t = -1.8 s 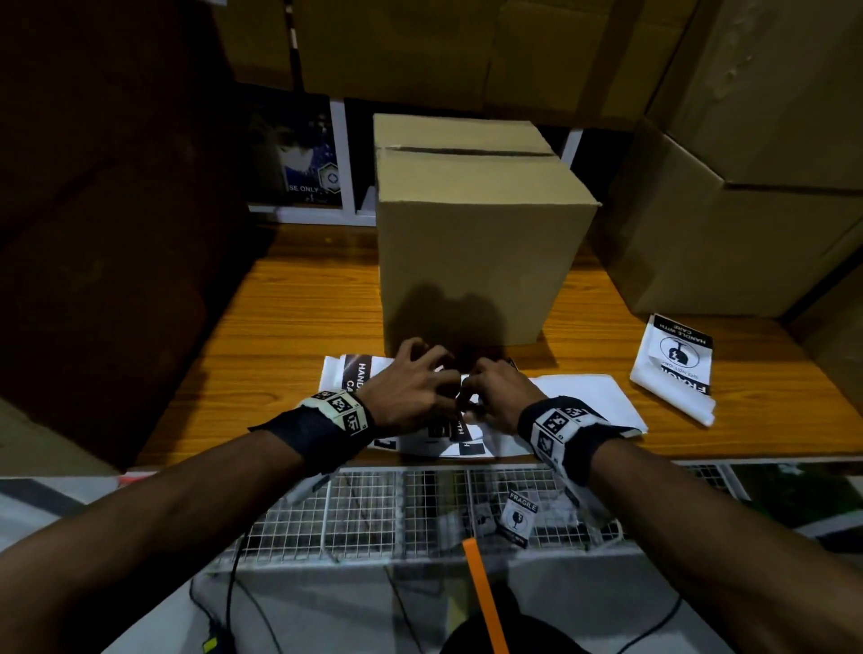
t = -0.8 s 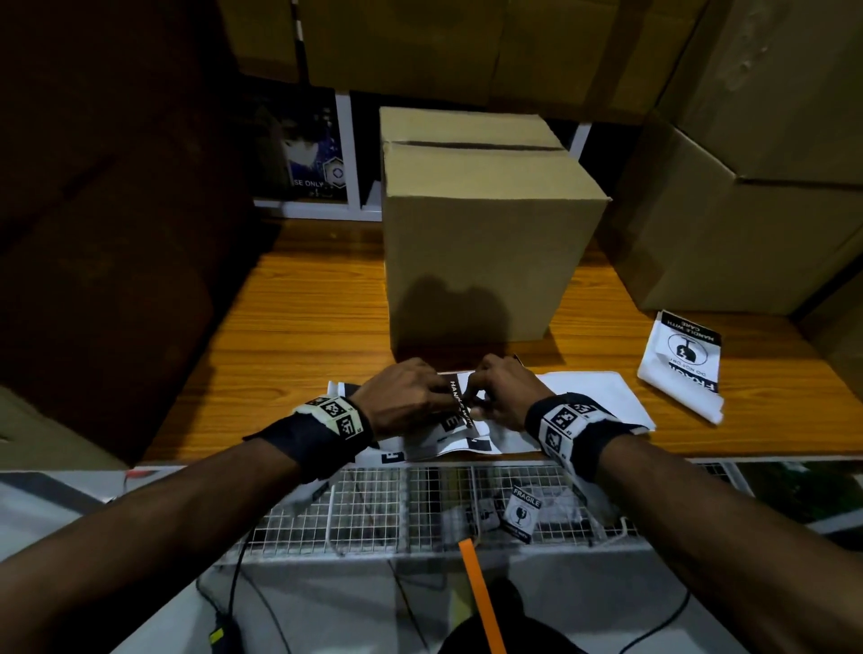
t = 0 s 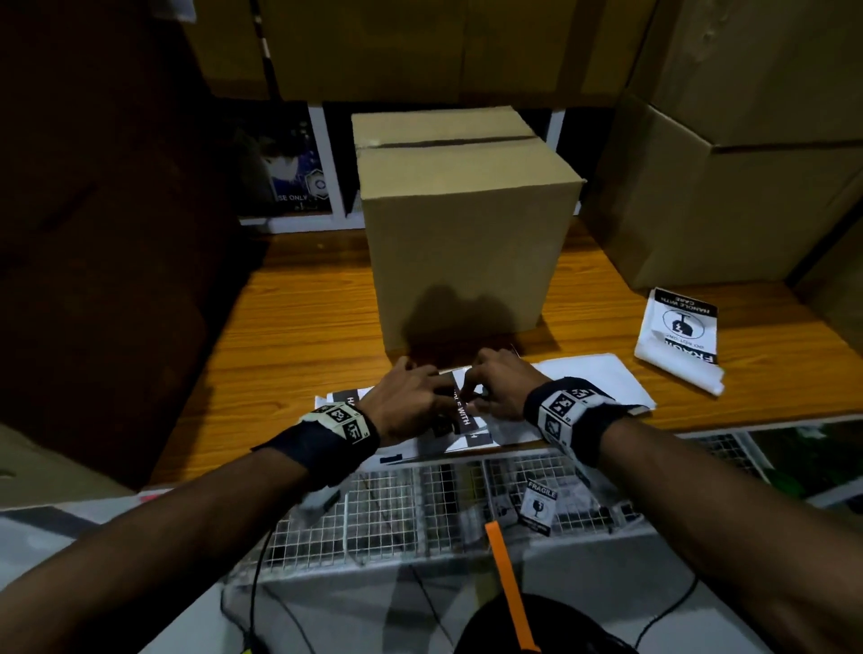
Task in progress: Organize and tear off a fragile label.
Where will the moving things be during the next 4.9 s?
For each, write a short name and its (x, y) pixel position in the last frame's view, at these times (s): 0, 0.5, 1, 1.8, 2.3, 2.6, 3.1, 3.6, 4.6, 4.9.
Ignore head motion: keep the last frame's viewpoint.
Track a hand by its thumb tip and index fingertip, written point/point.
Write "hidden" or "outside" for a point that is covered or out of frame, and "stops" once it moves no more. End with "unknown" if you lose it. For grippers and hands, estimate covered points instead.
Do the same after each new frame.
black and white fragile label: hidden hidden hidden (391, 425) (416, 421) (422, 418) stops
left hand: (435, 425)/(453, 416) (447, 429)/(448, 424) (437, 422)/(436, 420) (396, 429)/(411, 398) (449, 381)/(417, 405) (431, 398)/(415, 404) (421, 404)/(411, 406) (417, 404)/(408, 412) (417, 365)/(421, 385) (410, 381)/(410, 388)
right hand: (468, 405)/(460, 393) (471, 416)/(464, 401) (470, 417)/(461, 398) (475, 432)/(440, 384) (468, 431)/(441, 399) (464, 412)/(443, 397) (456, 416)/(447, 391) (458, 418)/(446, 388) (457, 416)/(427, 379) (459, 422)/(427, 382)

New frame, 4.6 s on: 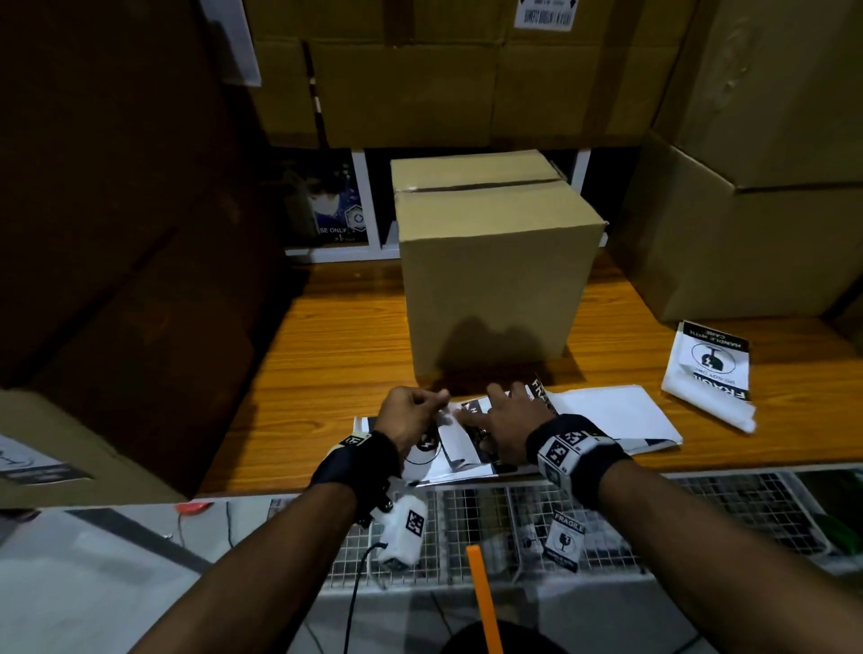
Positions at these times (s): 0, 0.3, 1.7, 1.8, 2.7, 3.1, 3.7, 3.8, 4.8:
black and white fragile label: (452, 440) (451, 439) (453, 440) (455, 441) (446, 438) (439, 438) (434, 438) (434, 439) (419, 439)
left hand: (445, 391)/(448, 411) (437, 406)/(437, 412) (440, 399)/(434, 415) (448, 424)/(430, 417) (426, 440)/(418, 417) (415, 441)/(408, 416) (418, 439)/(415, 416) (417, 439)/(413, 415) (395, 445)/(392, 418)

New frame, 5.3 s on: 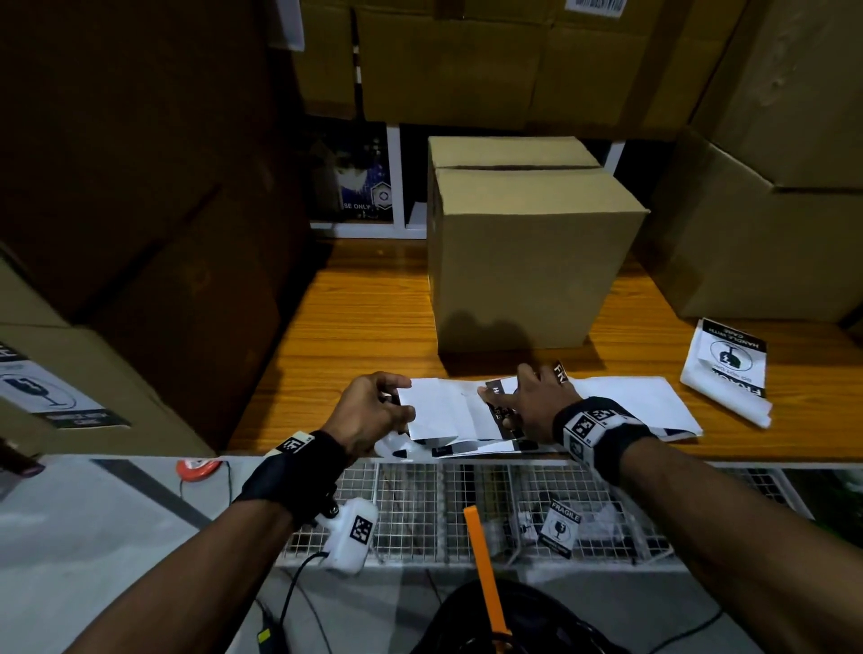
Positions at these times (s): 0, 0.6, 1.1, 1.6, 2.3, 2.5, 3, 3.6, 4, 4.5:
black and white fragile label: (441, 411) (417, 410) (407, 411) (383, 414) (352, 425) (352, 424) (335, 427) (332, 435) stops
long white strip of fragile labels: (537, 415) (534, 414) (535, 413) (535, 413) (528, 412) (523, 413) (510, 415) stops
left hand: (411, 414)/(407, 387) (378, 410)/(378, 384) (363, 414)/(364, 384) (340, 419)/(339, 389) (311, 435)/(315, 403) (309, 437)/(313, 406) (295, 438)/(299, 408) (289, 443)/(293, 413) (285, 447)/(290, 414) (278, 441)/(282, 407)
right hand: (516, 416)/(480, 383) (516, 416)/(479, 382) (523, 419)/(479, 385) (517, 416)/(480, 382) (504, 417)/(477, 377) (523, 415)/(486, 372) (508, 403)/(502, 388) (411, 443)/(388, 418) (401, 433)/(388, 418) (407, 440)/(389, 420)

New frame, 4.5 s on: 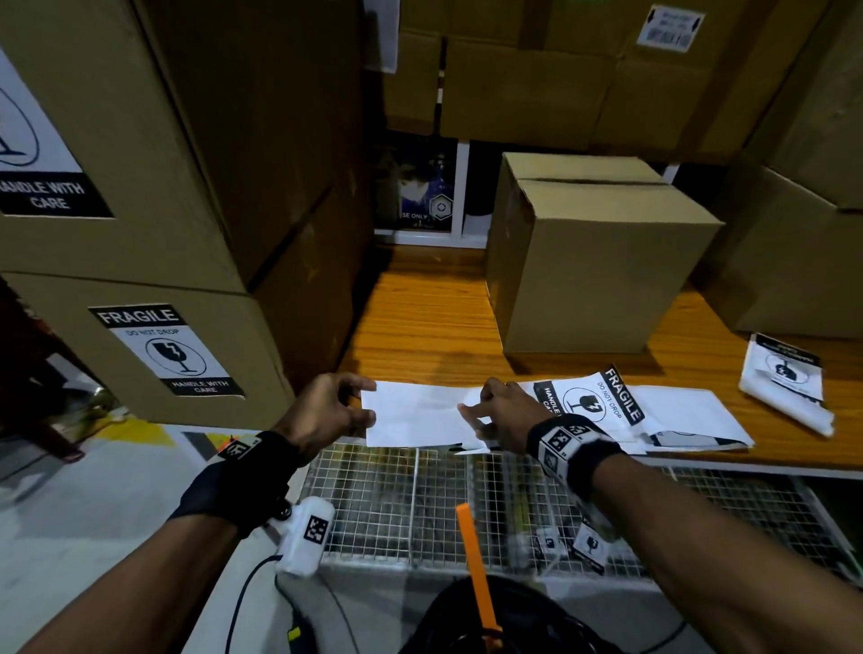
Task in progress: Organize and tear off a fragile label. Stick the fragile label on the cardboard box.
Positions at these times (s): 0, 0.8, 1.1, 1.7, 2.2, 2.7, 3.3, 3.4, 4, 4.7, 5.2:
black and white fragile label: (415, 414) (411, 405) (341, 388) (421, 382) (495, 356) (592, 345) (621, 349) (620, 349) (622, 284) (613, 278) (619, 272)
long white strip of fragile labels: (583, 414) (581, 413) (585, 412) (585, 413) (604, 406) stops
left hand: (373, 419)/(375, 389) (370, 400)/(372, 375) (332, 377)/(339, 350) (414, 367)/(406, 346) (493, 336)/(471, 331) (597, 322)/(571, 336) (645, 299)/(587, 242) (631, 297)/(599, 264) (599, 261)/(571, 269) (610, 256)/(606, 208) (595, 252)/(606, 210)
right hand: (482, 429)/(463, 411) (478, 429)/(461, 411) (480, 427)/(461, 412) (477, 417)/(480, 407) (512, 380)/(539, 343) (614, 345)/(614, 342) (630, 349)/(634, 344) (633, 347)/(640, 342) (632, 276)/(638, 270) (630, 269)/(639, 259) (669, 267)/(697, 248)

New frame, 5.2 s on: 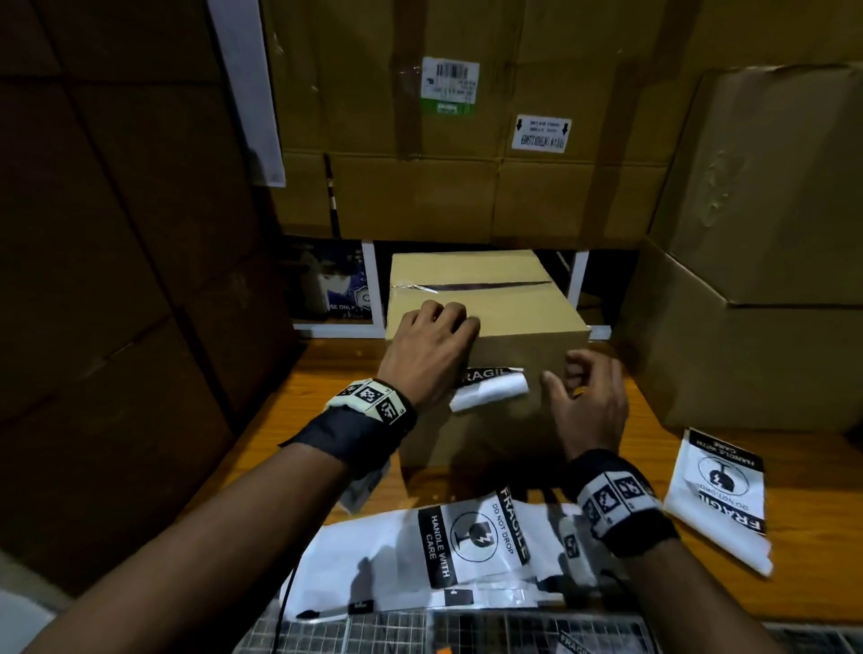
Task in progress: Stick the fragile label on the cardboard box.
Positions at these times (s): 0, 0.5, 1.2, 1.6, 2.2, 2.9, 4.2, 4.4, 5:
black and white fragile label: (488, 387) (474, 386) (476, 394) (480, 390) (484, 388) (489, 393) (493, 404) stops
right hand: (548, 377)/(571, 357) (484, 397)/(492, 384) (487, 388)/(492, 387) (484, 372)/(502, 379) (509, 396)/(506, 365) (498, 455)/(493, 407) (514, 480)/(497, 438) (517, 491)/(497, 446) (522, 487)/(513, 454)

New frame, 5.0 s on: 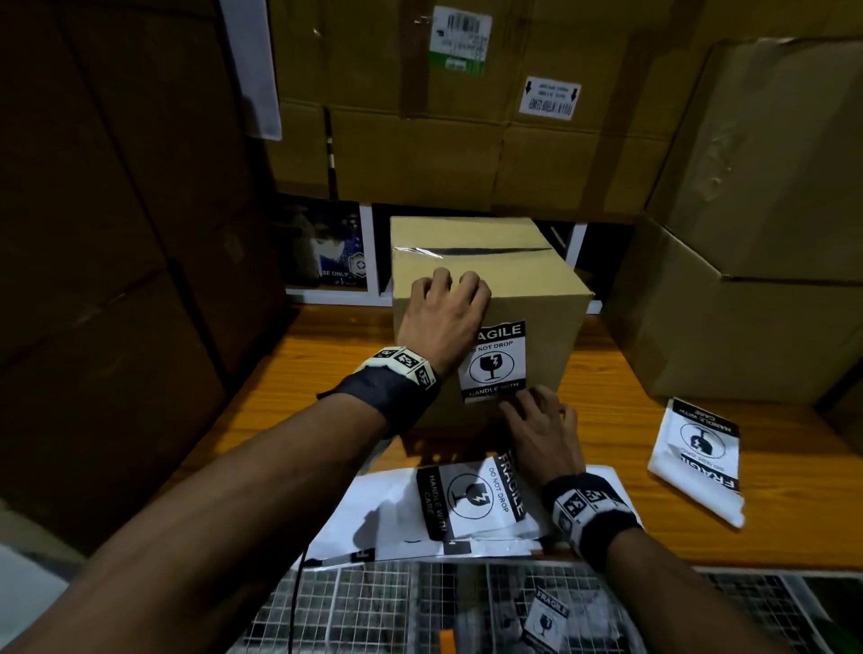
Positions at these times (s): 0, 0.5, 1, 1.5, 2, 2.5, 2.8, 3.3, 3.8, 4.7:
right hand: (517, 448)/(509, 417) (528, 469)/(520, 442) (508, 410)/(513, 408) (483, 440)/(486, 430) (475, 429)/(472, 414) (488, 335)/(530, 300) (527, 309)/(537, 292) (545, 325)/(544, 294) (511, 401)/(506, 390) (490, 417)/(496, 416)

